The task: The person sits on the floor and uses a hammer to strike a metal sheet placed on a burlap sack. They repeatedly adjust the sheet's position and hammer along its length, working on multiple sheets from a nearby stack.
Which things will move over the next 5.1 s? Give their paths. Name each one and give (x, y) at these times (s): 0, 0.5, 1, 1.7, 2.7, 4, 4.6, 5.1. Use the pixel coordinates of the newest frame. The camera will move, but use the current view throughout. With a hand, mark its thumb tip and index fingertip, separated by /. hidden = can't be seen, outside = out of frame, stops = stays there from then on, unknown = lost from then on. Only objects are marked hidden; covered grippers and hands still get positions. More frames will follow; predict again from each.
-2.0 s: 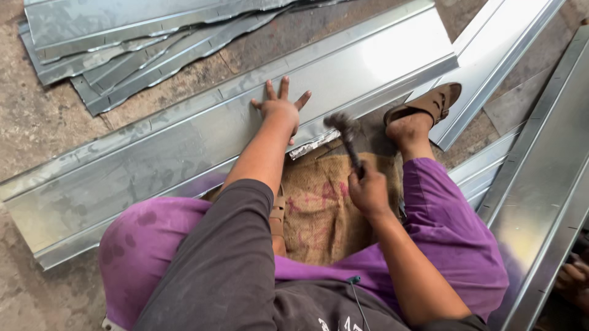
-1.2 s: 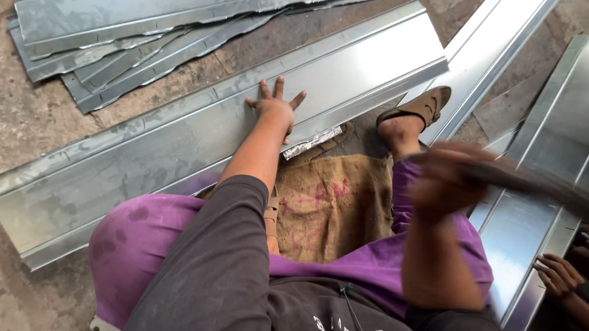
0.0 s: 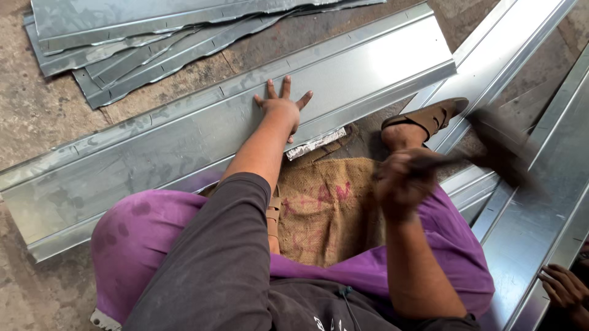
ball-peen hammer: (456, 160) (374, 153) (374, 168) (358, 157) (362, 172) (340, 199) stops
long ribbed galvanized metal sheet: (235, 127) (235, 133) (235, 130) (251, 128) (258, 121) (254, 109) (208, 103) (190, 106)
left hand: (290, 145)/(311, 92) (290, 144)/(311, 93) (286, 143)/(309, 90) (289, 143)/(310, 89) (292, 138)/(314, 86) (302, 155)/(306, 94) (246, 149)/(250, 91) (308, 121)/(330, 91)
right hand: (407, 161)/(402, 161) (359, 168)/(364, 163) (360, 173)/(365, 165) (353, 172)/(358, 163) (353, 170)/(355, 162) (387, 115)/(406, 92) (344, 119)/(354, 95) (344, 117)/(344, 98)

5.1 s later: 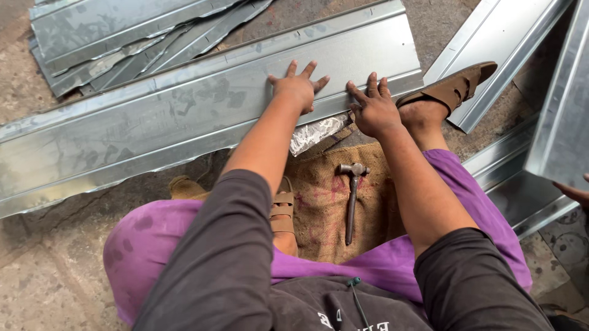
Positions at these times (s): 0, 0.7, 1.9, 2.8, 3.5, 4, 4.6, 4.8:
long ribbed galvanized metal sheet: (184, 109) (188, 99) (197, 89) (196, 91) (190, 96) (198, 96) (215, 101) (208, 105)
left hand: (308, 111)/(329, 76) (344, 142)/(336, 91) (334, 151)/(338, 101) (337, 141)/(340, 92) (331, 144)/(336, 94) (334, 143)/(341, 95) (299, 116)/(299, 67) (289, 122)/(303, 71)
right hand: (348, 103)/(347, 82) (355, 93)/(345, 73) (338, 130)/(348, 92) (347, 139)/(356, 96) (342, 132)/(350, 95) (350, 131)/(354, 99) (345, 182)/(354, 179) (341, 181)/(348, 176)

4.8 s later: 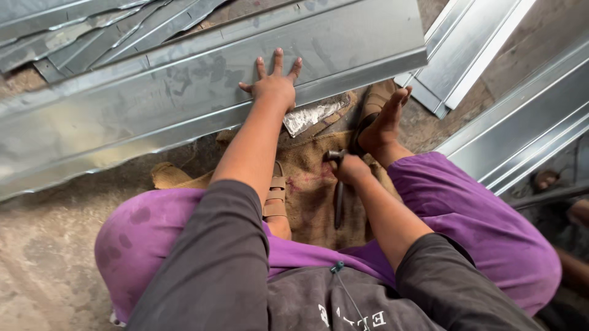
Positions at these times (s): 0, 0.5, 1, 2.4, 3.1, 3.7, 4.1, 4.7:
ball-peen hammer: (340, 184) (338, 176) (338, 176) (560, 75) (560, 106) (585, 141) (429, 76) (454, 70)
long ribbed galvanized metal sheet: (198, 87) (184, 81) (185, 76) (186, 73) (182, 79) (191, 80) (191, 78) (183, 73)
right hand: (330, 170)/(337, 165) (340, 98)/(368, 63) (359, 104)/(369, 91) (512, 66)/(518, 50) (435, 91)/(441, 79) (434, 85)/(451, 65) (403, 103)/(404, 97) (401, 92)/(401, 87)

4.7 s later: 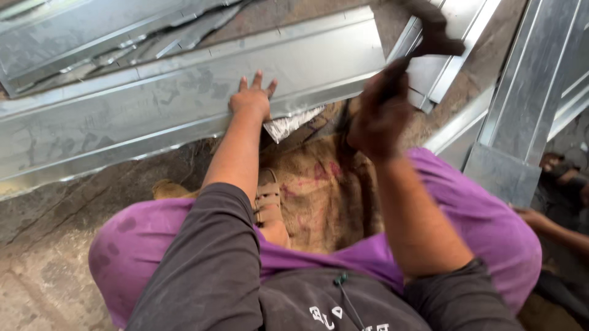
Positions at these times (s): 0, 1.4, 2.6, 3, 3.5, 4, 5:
ball-peen hammer: (405, 63) (334, 100) (338, 174) (336, 188) stops
long ribbed galvanized metal sheet: (175, 101) (174, 108) (185, 101) (220, 97) (218, 97) (199, 71) (270, 35)
left hand: (266, 123)/(276, 78) (268, 120)/(276, 80) (271, 115)/(275, 81) (276, 115)/(277, 84) (270, 122)/(273, 93) (238, 119)/(241, 87) (272, 127)/(236, 107)
right hand: (373, 91)/(373, 85) (334, 117)/(340, 108) (333, 172)/(337, 171) (387, 94)/(390, 95) (364, 67)/(382, 40) (340, 148)/(346, 118) (274, 189)/(278, 156)

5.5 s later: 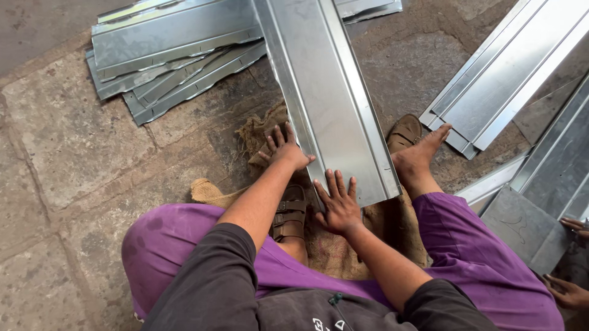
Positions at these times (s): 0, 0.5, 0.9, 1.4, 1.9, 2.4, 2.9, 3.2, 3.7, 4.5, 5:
ball-peen hammer: (358, 214) (358, 214) (358, 214) (358, 214) (358, 214) (362, 209) (436, 101) (398, 139) (479, 123) (369, 118) (364, 125)
long ribbed galvanized metal sheet: (315, 63) (310, 63) (320, 52) (304, 39) (299, 45) (296, 43) (299, 45) (297, 41) (296, 42) (295, 39) (294, 38)
left hand: (315, 158)/(285, 121) (317, 158)/(284, 119) (304, 130)/(277, 96) (272, 106)/(267, 96) (284, 102)/(261, 98) (325, 115)/(317, 91) (325, 115)/(321, 94) (323, 115)/(318, 95) stops
right hand: (317, 214)/(317, 180) (321, 208)/(318, 176) (301, 183)/(304, 149) (278, 146)/(286, 111) (373, 193)/(381, 191) (354, 208)/(366, 202) (430, 149)/(433, 144) (381, 137)/(393, 122) (431, 144)/(451, 133) (374, 130)/(385, 116) (389, 125)/(427, 112)

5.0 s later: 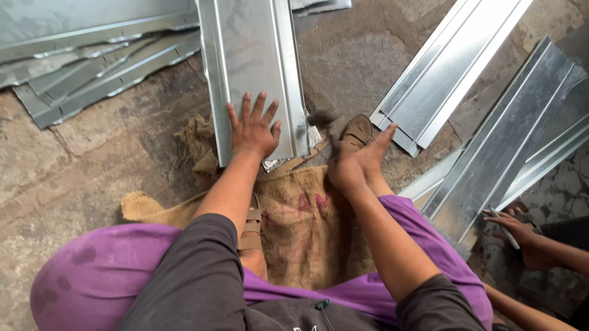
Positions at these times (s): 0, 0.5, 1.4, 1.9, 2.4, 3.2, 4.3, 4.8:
ball-peen hammer: (332, 143) (346, 132) (379, 122) (387, 125) (375, 134) (395, 120) (364, 127) hidden
long ribbed galvanized metal sheet: (248, 37) (249, 29) (247, 28) (248, 28) (244, 22) (246, 31) stops
left hand: (280, 121)/(277, 100) (280, 119)/(277, 98) (281, 118)/(277, 96) (281, 118)/(277, 98) (281, 115)/(276, 94) (273, 102)/(269, 81) stops
right hand: (352, 131)/(388, 118) (355, 129)/(372, 120) (343, 155)/(350, 149) (338, 151)/(345, 142) (342, 158)/(349, 144) (351, 148)/(355, 145) (342, 168)/(345, 158) (352, 169)/(359, 156)

